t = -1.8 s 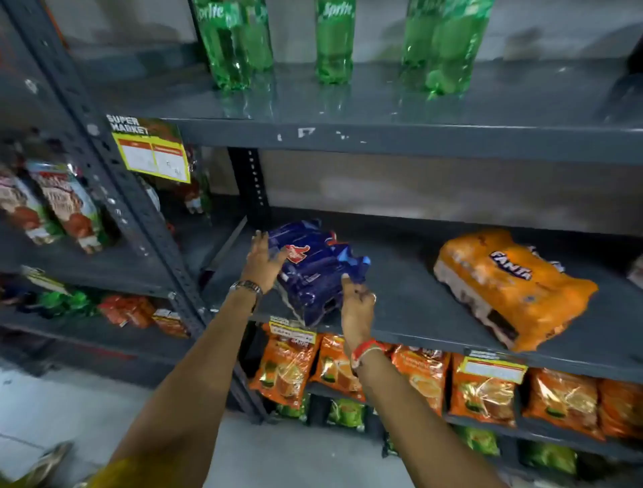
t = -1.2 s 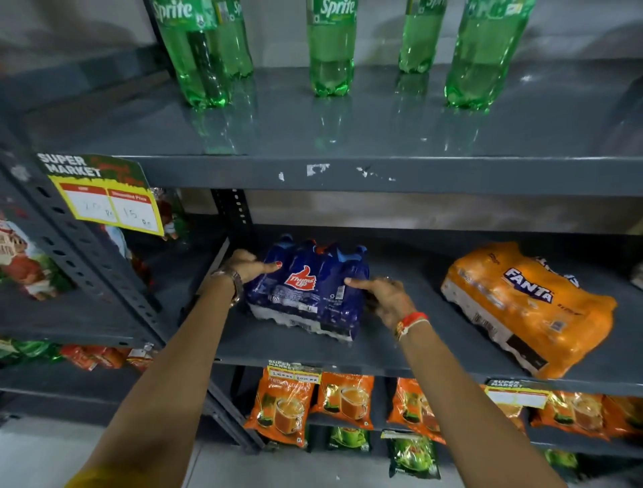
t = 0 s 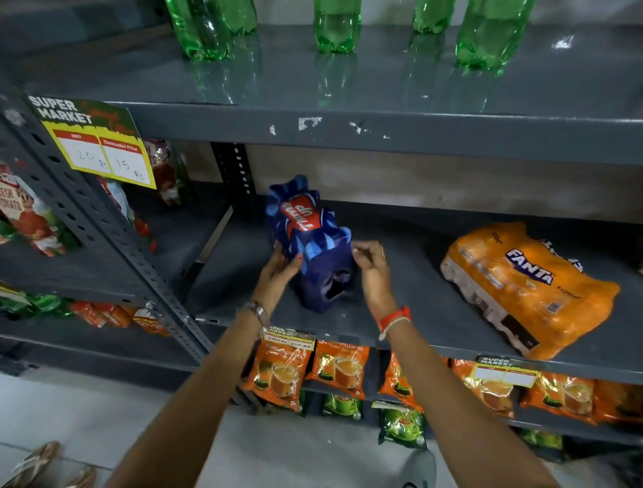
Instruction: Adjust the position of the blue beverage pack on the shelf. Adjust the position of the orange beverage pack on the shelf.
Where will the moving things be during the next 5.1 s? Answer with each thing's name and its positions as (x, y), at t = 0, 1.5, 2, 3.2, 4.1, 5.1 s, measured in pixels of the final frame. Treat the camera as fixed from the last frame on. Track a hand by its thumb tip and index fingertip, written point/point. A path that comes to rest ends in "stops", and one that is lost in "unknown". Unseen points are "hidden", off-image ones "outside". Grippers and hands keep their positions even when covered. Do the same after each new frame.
blue Thums Up bottle pack: (309, 244) (286, 257) (274, 259) stops
orange Fanta bottle pack: (526, 288) (526, 288) (526, 288) (525, 263) (523, 269) (489, 260)
left hand: (303, 256)/(292, 239) (236, 255)/(232, 252) (336, 223)/(322, 195) (497, 270)/(474, 248) (574, 305)/(515, 279) (519, 283)/(450, 265)
right hand: (353, 254)/(348, 250) (325, 266)/(347, 256) (520, 285)/(558, 282) (583, 301)/(605, 271) (608, 279)/(591, 270) (558, 247)/(551, 241)

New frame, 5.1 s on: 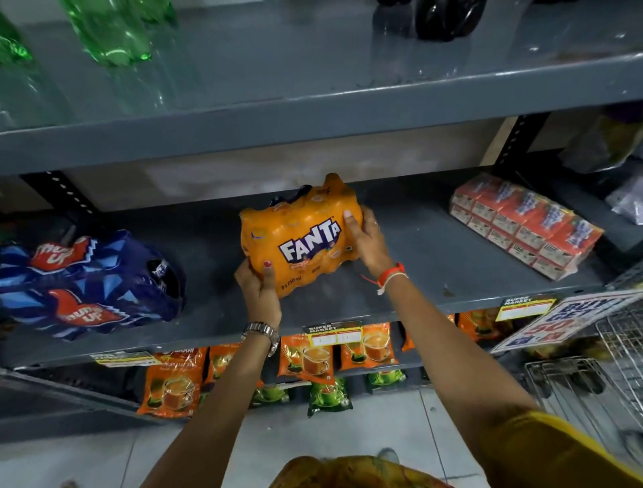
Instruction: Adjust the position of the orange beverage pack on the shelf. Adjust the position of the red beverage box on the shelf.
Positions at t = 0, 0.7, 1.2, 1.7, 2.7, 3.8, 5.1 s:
red Maaza juice carton pack: (524, 224) (524, 224) (524, 224) (518, 220) (491, 232) (475, 229) (487, 253)
left hand: (272, 262)/(256, 251) (272, 264)/(239, 246) (462, 208)/(441, 176) (499, 195)/(470, 188) (476, 256)/(444, 237) (443, 234)/(433, 230) (508, 265)/(476, 260)
right hand: (344, 213)/(350, 206) (372, 247)/(387, 233) (572, 230)/(593, 234) (564, 226)/(570, 236) (584, 234)/(593, 206) (556, 226)/(554, 220) (597, 238)/(602, 236)

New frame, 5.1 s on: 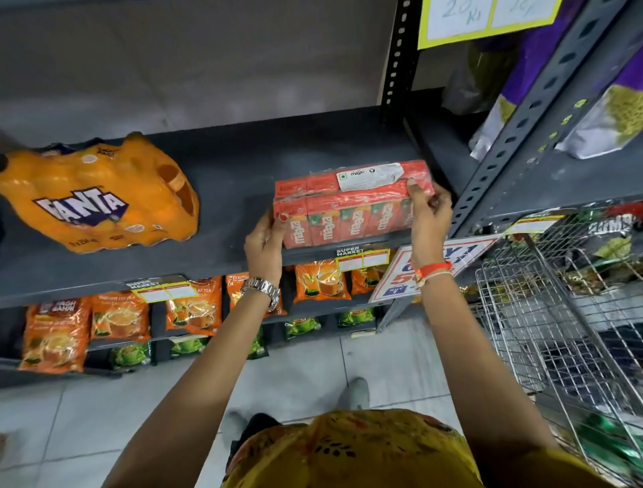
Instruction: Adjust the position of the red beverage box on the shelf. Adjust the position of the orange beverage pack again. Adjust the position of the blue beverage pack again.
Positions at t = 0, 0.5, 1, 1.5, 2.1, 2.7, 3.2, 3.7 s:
orange Fanta bottle pack: (100, 195) (100, 195) (100, 195) (107, 204) (84, 224) (62, 227) (38, 230) (38, 230)
red Maaza juice carton pack: (353, 204) (380, 203) stops
left hand: (286, 214)/(288, 210) (259, 225)/(250, 207) (6, 260)/outside (34, 223)/(58, 223) outside/(43, 243) outside/(44, 245) outside outside
right hand: (410, 185)/(422, 184) (421, 217)/(431, 214) (173, 239)/(183, 230) (142, 200)/(174, 189) (146, 221)/(177, 209) (140, 236)/(172, 222) outside outside

